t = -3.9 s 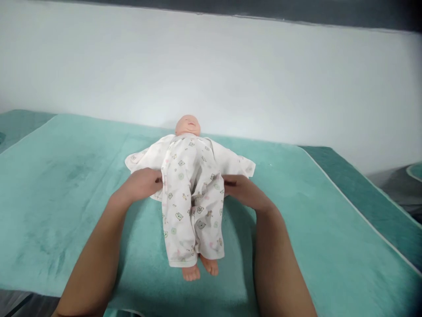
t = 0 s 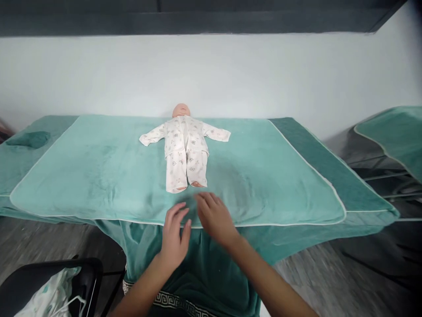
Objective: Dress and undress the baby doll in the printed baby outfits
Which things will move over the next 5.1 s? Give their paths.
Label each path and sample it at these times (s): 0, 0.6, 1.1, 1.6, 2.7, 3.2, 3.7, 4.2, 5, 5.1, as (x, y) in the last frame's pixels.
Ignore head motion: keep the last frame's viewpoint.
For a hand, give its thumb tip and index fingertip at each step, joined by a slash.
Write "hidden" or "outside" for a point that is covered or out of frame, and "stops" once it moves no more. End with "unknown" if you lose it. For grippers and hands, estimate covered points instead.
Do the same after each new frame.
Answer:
left hand: (187, 224)/(191, 210) (219, 302)/(217, 276) (184, 243)/(191, 226) (148, 149)/(141, 139) (181, 117)/(180, 118) (179, 116)/(180, 117) (181, 116)/(183, 115) stops
right hand: (199, 211)/(188, 198) (171, 269)/(160, 257) (200, 249)/(185, 235) (217, 148)/(217, 144) (183, 119)/(188, 124) (187, 117)/(187, 118) (185, 116)/(184, 117) (183, 118)/(181, 119) stops

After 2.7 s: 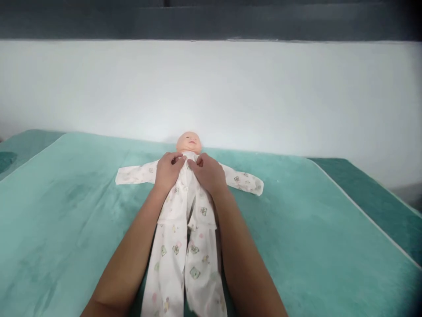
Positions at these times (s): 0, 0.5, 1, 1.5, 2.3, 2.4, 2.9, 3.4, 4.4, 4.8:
left hand: (184, 158)/(184, 158) (182, 156)/(184, 156) (184, 156)/(189, 155) (186, 156)/(189, 155) (185, 159)/(187, 152) (185, 159)/(187, 151) (185, 161)/(182, 154) (183, 161)/(187, 156) (184, 175)/(186, 174) (184, 175)/(186, 173)
right hand: (188, 161)/(195, 168) (193, 159)/(193, 160) (191, 159)/(189, 159) (187, 163)/(184, 163) (187, 164)/(188, 158) (187, 164)/(188, 158) (188, 165)/(187, 157) (187, 165)/(185, 154) (192, 176)/(191, 174) (189, 177)/(188, 174)

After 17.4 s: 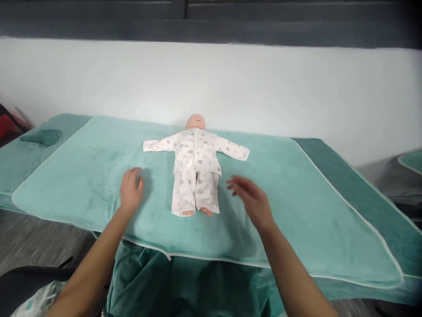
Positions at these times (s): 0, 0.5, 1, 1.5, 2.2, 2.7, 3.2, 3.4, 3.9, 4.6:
white baby garment with teal print: (38, 300) (38, 300) (38, 300) (38, 300) outside (85, 304) (185, 273) (183, 242) (294, 184) (280, 197)
left hand: (141, 178)/(142, 169) (144, 149)/(144, 144) (164, 194)/(166, 188) (173, 211)/(177, 209) (44, 303)/(29, 303) unknown
right hand: (235, 184)/(231, 176) (242, 153)/(243, 150) (209, 218)/(210, 206) (219, 218)/(216, 215) (229, 294)/(226, 282) (224, 289)/(221, 275) unknown

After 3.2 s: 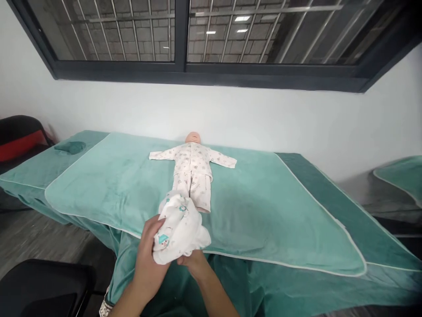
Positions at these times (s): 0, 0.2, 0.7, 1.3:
white baby garment with teal print: (180, 229) (180, 214) (257, 176) (254, 191)
left hand: (171, 240)/(163, 220) (178, 233)/(170, 209) (162, 231)/(162, 214) (186, 153)/(189, 148)

